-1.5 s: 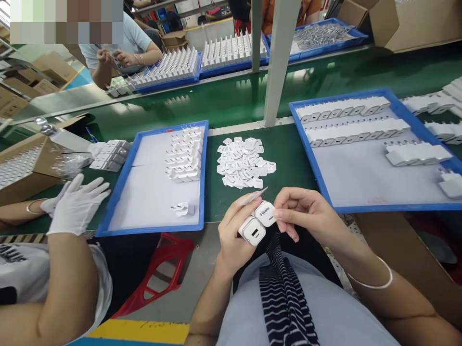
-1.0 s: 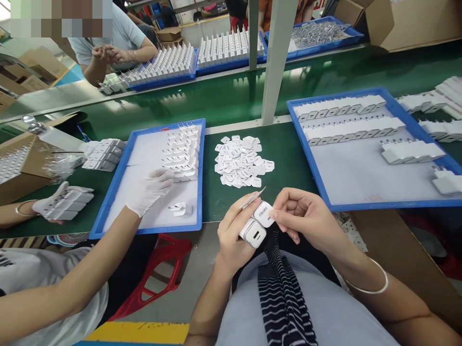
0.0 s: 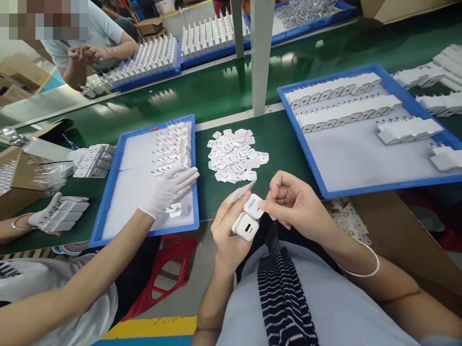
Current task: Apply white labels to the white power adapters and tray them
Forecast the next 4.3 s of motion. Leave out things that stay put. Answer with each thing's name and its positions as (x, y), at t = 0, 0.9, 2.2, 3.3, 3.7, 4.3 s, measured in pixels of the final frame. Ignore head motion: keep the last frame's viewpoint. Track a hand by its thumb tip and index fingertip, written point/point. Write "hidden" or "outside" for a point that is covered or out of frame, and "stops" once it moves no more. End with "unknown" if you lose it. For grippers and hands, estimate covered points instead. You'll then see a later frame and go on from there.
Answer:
white power adapter: (245, 227) (241, 222) (244, 227) (250, 226) (253, 227) (257, 230)
small white label: (244, 189) (243, 190) (277, 208) (258, 224) (259, 226) (263, 229)
left hand: (255, 212)/(252, 194) (266, 216)/(252, 192) (261, 217)/(256, 198) (272, 218)/(267, 200) (273, 220)/(271, 205) (273, 222)/(276, 210)
right hand: (256, 206)/(278, 198) (256, 212)/(258, 197) (275, 212)/(288, 218) (258, 223)/(248, 222) (260, 225)/(242, 207) (267, 223)/(251, 210)

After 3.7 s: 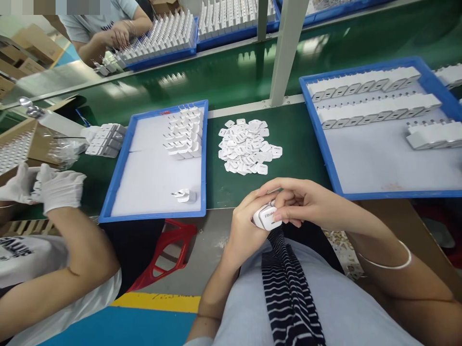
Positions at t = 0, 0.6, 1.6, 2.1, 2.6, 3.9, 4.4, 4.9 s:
white power adapter: (264, 218) (268, 222) (263, 216) (266, 217) (240, 205) hidden (173, 175) (173, 175)
white power adapter: hidden hidden (279, 205) (285, 202) (255, 193) hidden (185, 175) (185, 175)
white power adapter: hidden hidden hidden hidden hidden (375, 138) (299, 173) (259, 199)
white power adapter: hidden hidden hidden hidden hidden (395, 133) (313, 165) (273, 187)
small white label: hidden hidden (280, 205) (286, 201) (255, 192) hidden hidden hidden
small white label: (270, 218) (273, 222) (264, 216) (267, 218) (240, 205) hidden hidden hidden
left hand: (282, 214)/(282, 199) (282, 216)/(287, 204) (285, 214)/(282, 193) (279, 208)/(284, 192) (262, 205)/(256, 184) (230, 171)/(221, 158) (281, 191)/(284, 165) (271, 195)/(271, 178)
right hand: (271, 217)/(253, 197) (277, 216)/(262, 202) (275, 199)/(278, 169) (263, 210)/(257, 190) (262, 190)/(249, 174) (362, 142)/(393, 134) (307, 179)/(320, 159) (273, 195)/(273, 180)

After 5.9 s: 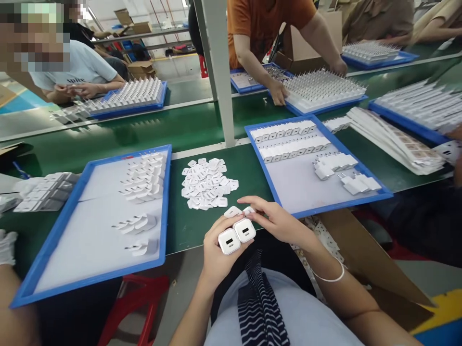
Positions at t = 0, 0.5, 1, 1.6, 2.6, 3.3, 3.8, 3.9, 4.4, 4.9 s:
white power adapter: (229, 241) (243, 245) (242, 239) (234, 240) (233, 244) (233, 243) (230, 243) (235, 247) (235, 246) (229, 238)
white power adapter: (245, 231) (255, 230) (255, 227) (247, 225) (245, 228) (246, 227) (246, 232) (250, 235) (245, 236) (237, 219)
small white label: (248, 210) (250, 203) (264, 196) (249, 226) (247, 229) (247, 228) (247, 231) (252, 235) (247, 235) (240, 218)
small white label: (232, 211) (240, 214) (240, 211) (231, 211) (230, 214) (231, 215) (233, 214) (238, 216) (244, 221) (233, 237)
left hand: (252, 239)/(245, 219) (251, 236)/(249, 217) (255, 233)/(252, 216) (253, 233)/(243, 215) (248, 235)/(242, 218) (247, 234)/(241, 217) (254, 242)/(245, 222) (254, 245)/(249, 225) (244, 244)/(246, 228) (239, 229)/(231, 212)
right hand: (248, 213)/(238, 206) (251, 206)/(253, 206) (265, 199)/(264, 189) (253, 225)/(251, 218) (248, 230)/(248, 215) (246, 229)/(253, 217) (249, 219)/(245, 207) (247, 217)/(239, 206) (250, 219)/(252, 227) (238, 235)/(244, 235)

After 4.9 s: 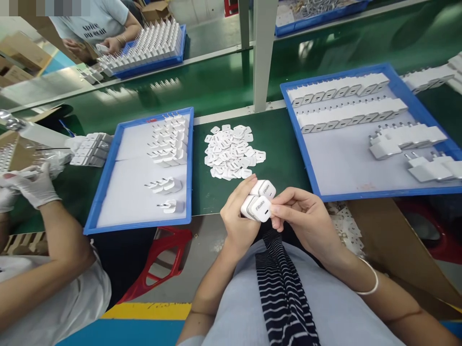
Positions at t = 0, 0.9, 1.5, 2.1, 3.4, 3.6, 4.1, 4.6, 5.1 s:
white power adapter: (253, 208) (252, 208) (253, 208) (252, 205) (199, 242) (188, 255) (133, 255) (149, 203) (155, 196)
white power adapter: (263, 190) (261, 191) (263, 193) (263, 190) (251, 213) (241, 218) (203, 191) (179, 187) (178, 185)
small white label: (267, 189) (265, 190) (266, 193) (265, 190) (251, 209) (244, 214) hidden hidden hidden
small white label: (261, 209) (258, 211) (258, 210) (255, 205) (199, 240) (189, 253) (134, 254) hidden hidden
left hand: (264, 201)/(259, 181) (264, 200)/(258, 183) (263, 200)/(260, 184) (260, 197)/(259, 184) (216, 248)/(216, 234) (199, 266)/(207, 252) (116, 240)/(149, 242) (158, 209)/(153, 195) (167, 200)/(159, 182)
right hand: (268, 207)/(274, 208) (262, 211)/(275, 207) (263, 211)/(287, 205) (259, 203)/(281, 204) (243, 218)/(242, 214) (236, 214)/(236, 219) (201, 202)/(201, 181) (188, 186)/(173, 185) (175, 195)/(170, 186)

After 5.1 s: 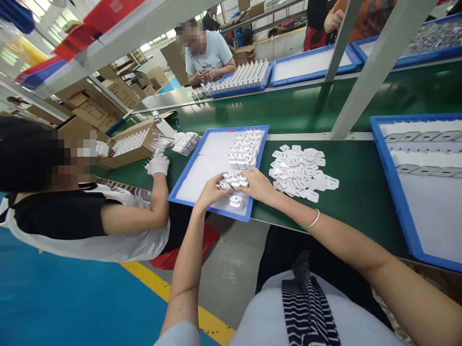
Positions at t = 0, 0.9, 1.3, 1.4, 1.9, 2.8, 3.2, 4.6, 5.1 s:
white power adapter: (231, 181) (234, 165) (236, 170) (236, 170) (234, 168) (234, 168) (234, 168) (236, 160) (241, 152)
white power adapter: (238, 181) (242, 166) (243, 170) (243, 170) (242, 169) (242, 169) (242, 169) (243, 160) (248, 151)
white power adapter: (224, 184) (228, 166) (229, 170) (229, 170) (227, 168) (227, 168) (227, 168) (229, 159) (234, 151)
white power adapter: (244, 181) (248, 167) (250, 170) (250, 170) (248, 169) (248, 169) (248, 169) (250, 160) (255, 151)
block of white power adapters: (245, 149) (245, 149) (245, 149) (245, 149) (245, 149) (245, 149) (245, 149) (244, 141) (248, 134)
left hand: (232, 190)/(228, 174) (238, 173)/(228, 162) (240, 177)/(228, 165) (238, 181)/(227, 168) (222, 167)/(217, 156) (249, 123)/(247, 125) (241, 124)/(239, 127) (239, 168)/(235, 154) (240, 161)/(237, 142)
right hand: (238, 188)/(237, 179) (248, 174)/(246, 167) (248, 176)/(251, 165) (250, 173)/(253, 162) (262, 167)/(262, 159) (260, 164)/(257, 161) (260, 163)/(256, 161) (243, 166)/(255, 149) (249, 158)/(258, 143)

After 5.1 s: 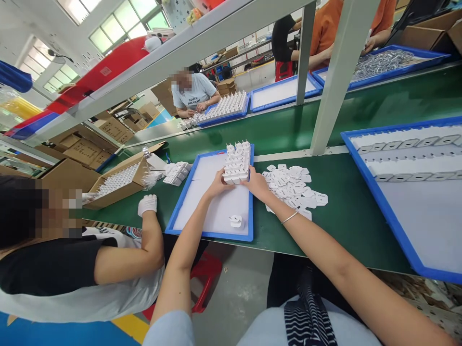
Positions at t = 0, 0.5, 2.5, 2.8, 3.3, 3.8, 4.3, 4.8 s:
white power adapter: hidden hidden outside (413, 197) (439, 199) (339, 233) (280, 243) (275, 245)
white power adapter: hidden hidden outside (433, 193) (445, 193) (387, 217) (293, 235) (287, 238)
left hand: (233, 187)/(229, 168) (225, 141)/(231, 147) (274, 233)/(274, 225) (392, 225)/(418, 214) (428, 207)/(444, 196) (350, 232)/(354, 211) (302, 244)/(293, 223) (292, 246)/(287, 228)
right hand: (242, 182)/(249, 166) (241, 181)/(247, 168) outside (413, 201)/(431, 184) outside/(440, 187) (402, 223)/(394, 210) (304, 206)/(294, 203) (294, 192)/(289, 179)

